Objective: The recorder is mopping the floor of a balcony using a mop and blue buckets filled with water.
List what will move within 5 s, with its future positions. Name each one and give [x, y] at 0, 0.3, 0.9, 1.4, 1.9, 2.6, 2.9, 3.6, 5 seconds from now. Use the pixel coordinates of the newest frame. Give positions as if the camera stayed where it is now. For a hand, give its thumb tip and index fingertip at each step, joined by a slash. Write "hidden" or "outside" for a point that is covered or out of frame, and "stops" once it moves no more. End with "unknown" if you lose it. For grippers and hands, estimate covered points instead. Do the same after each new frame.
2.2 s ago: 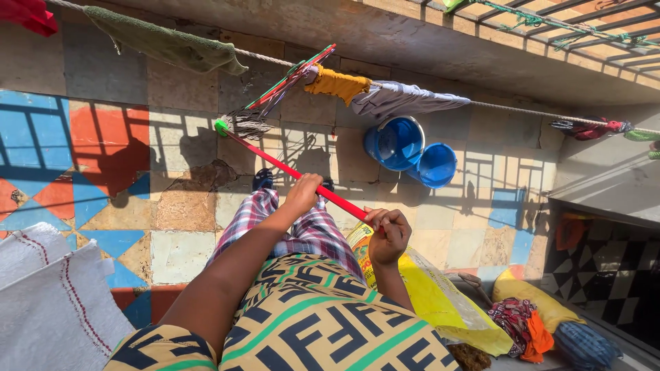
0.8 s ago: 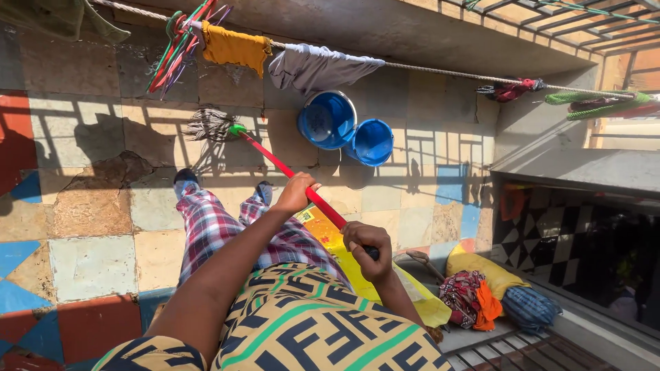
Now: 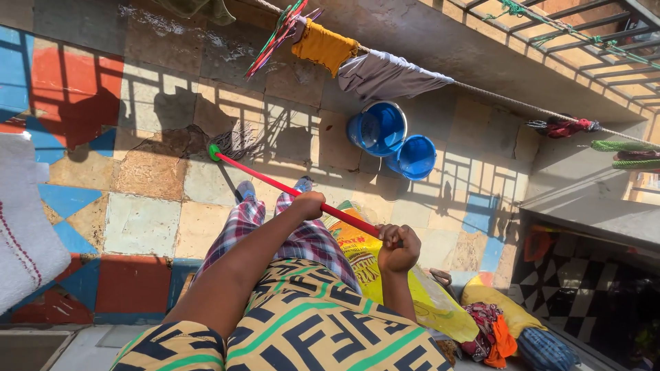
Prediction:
red-handled string mop: [278, 185] [237, 186] [240, 202] [304, 197] [373, 187] [300, 210] [256, 243] [264, 257] [326, 210]
left hand: [318, 212]/[321, 210] [284, 206]/[287, 204] [291, 209]/[290, 209] [336, 196]/[332, 203] [399, 197]/[393, 200] [352, 206]/[352, 204] [309, 207]/[306, 210] [286, 211]/[290, 218] [370, 170]/[364, 167]
right hand: [404, 230]/[398, 241] [360, 225]/[355, 236] [365, 226]/[363, 237] [403, 247]/[405, 252] [463, 248]/[464, 258] [438, 210]/[437, 220] [359, 208]/[366, 216] [335, 241]/[343, 231] [441, 139]/[447, 144]

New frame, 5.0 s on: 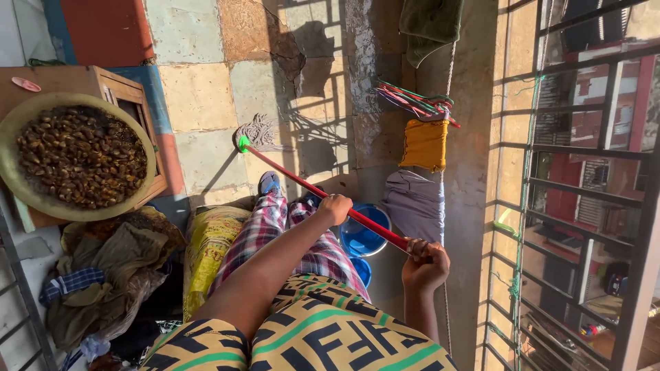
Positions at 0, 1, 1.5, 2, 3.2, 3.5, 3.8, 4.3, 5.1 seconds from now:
red-handled string mop: [299, 181] [164, 167] [182, 205] [270, 207] [408, 213] [371, 203] [321, 192] [256, 198] [339, 186]
left hand: [345, 216]/[346, 210] [226, 158]/[226, 167] [242, 188]/[243, 197] [311, 202]/[309, 208] [428, 246]/[420, 246] [407, 227]/[401, 230] [369, 209]/[363, 213] [313, 202]/[303, 204] [376, 203]/[370, 205]
right hand: [431, 247]/[429, 256] [239, 209]/[255, 212] [258, 221]/[276, 224] [359, 262]/[368, 267] [495, 309]/[492, 319] [495, 279]/[489, 287] [452, 238]/[449, 247] [374, 203]/[375, 213] [440, 262]/[445, 271]

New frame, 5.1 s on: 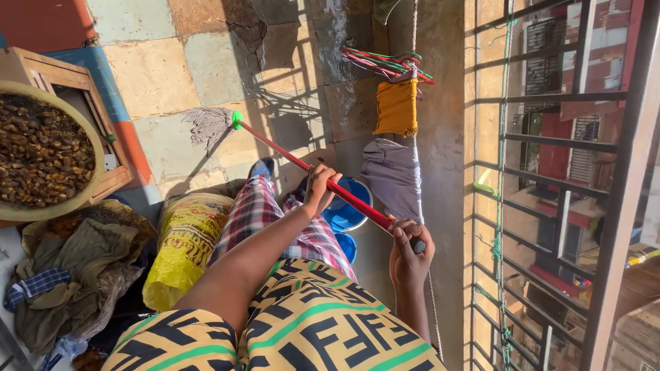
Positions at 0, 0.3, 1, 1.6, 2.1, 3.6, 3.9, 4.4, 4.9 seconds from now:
red-handled string mop: [292, 159] [352, 161] [381, 186] [304, 184] [212, 190] [439, 139] [454, 166] [425, 167] [385, 127]
left hand: [340, 174]/[334, 178] [381, 188]/[375, 190] [397, 222]/[384, 219] [347, 206]/[340, 207] [267, 208]/[263, 204] [419, 165]/[413, 165] [430, 196]/[423, 194] [403, 211]/[398, 208] [363, 182]/[363, 183]
right hand: [397, 230]/[404, 240] [431, 255]/[432, 263] [457, 276]/[448, 286] [440, 231]/[431, 249] [329, 204]/[331, 223] [447, 216]/[451, 230] [471, 239]/[468, 251] [486, 274]/[474, 279] [426, 262]/[416, 263]

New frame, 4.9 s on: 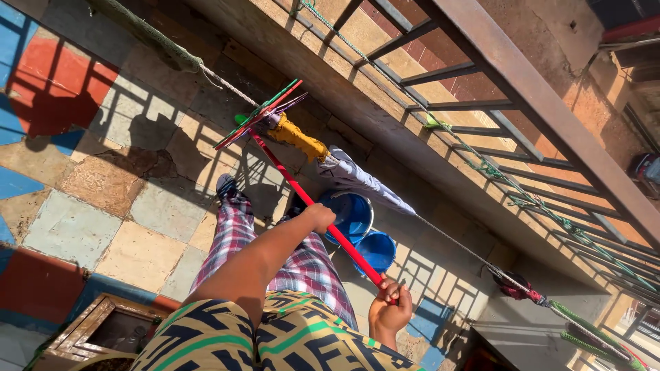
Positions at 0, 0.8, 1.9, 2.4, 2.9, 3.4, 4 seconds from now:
red-handled string mop: [295, 185] [132, 189] [51, 268] [86, 203] [114, 173] [199, 166] [278, 239]
left hand: [324, 230]/[326, 227] [214, 195]/[215, 194] [138, 220]/[143, 231] [173, 180]/[174, 189] [192, 169]/[194, 175] [254, 181]/[248, 185] [315, 242]/[305, 246]
right hand: [408, 286]/[398, 297] [251, 207]/[255, 226] [47, 280]/[80, 274] [104, 249]/[134, 249] [131, 241]/[161, 248] [197, 265]/[212, 278] [318, 340]/[323, 354]

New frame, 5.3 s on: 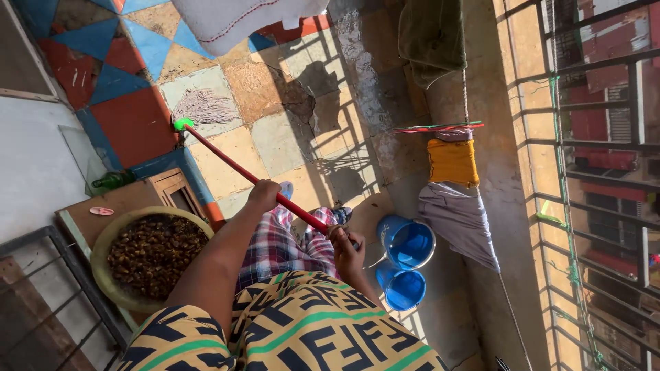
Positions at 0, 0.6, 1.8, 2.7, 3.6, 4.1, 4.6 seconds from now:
red-handled string mop: [240, 170] [240, 170] [426, 270] [396, 283] outside [550, 359] [520, 359]
left hand: [278, 198]/[279, 196] [282, 180]/[279, 186] [440, 278]/[430, 277] [421, 296]/[411, 299] outside outside/[545, 370] outside
right hand: [341, 232]/[341, 246] [312, 227]/[323, 237] [522, 339]/[515, 358] outside/[544, 346] outside outside [470, 347]/[480, 339]

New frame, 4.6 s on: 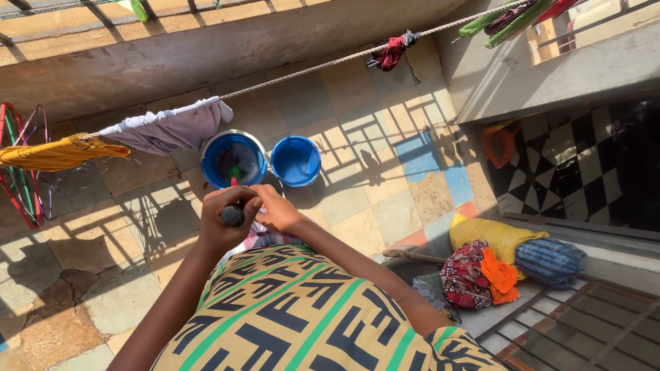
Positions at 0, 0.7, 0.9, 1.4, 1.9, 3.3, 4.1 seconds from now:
red-handled string mop: [234, 185] [224, 182] [239, 171] [311, 140] [274, 129] [224, 201] [234, 197]
small blue bucket: [295, 162] [295, 162] [295, 162] [295, 162] [295, 162] [299, 167] [346, 164]
left hand: [264, 202]/[256, 203] [249, 180]/[242, 186] [242, 176]/[235, 186] [362, 162]/[355, 167] [285, 149]/[286, 155] [212, 250]/[213, 252] [212, 235]/[214, 241]
right hand: [250, 216]/[249, 191] [245, 201]/[244, 187] [264, 197]/[266, 188] [311, 201]/[307, 194] [310, 199]/[309, 197] [297, 182]/[301, 184] [341, 174]/[344, 176]

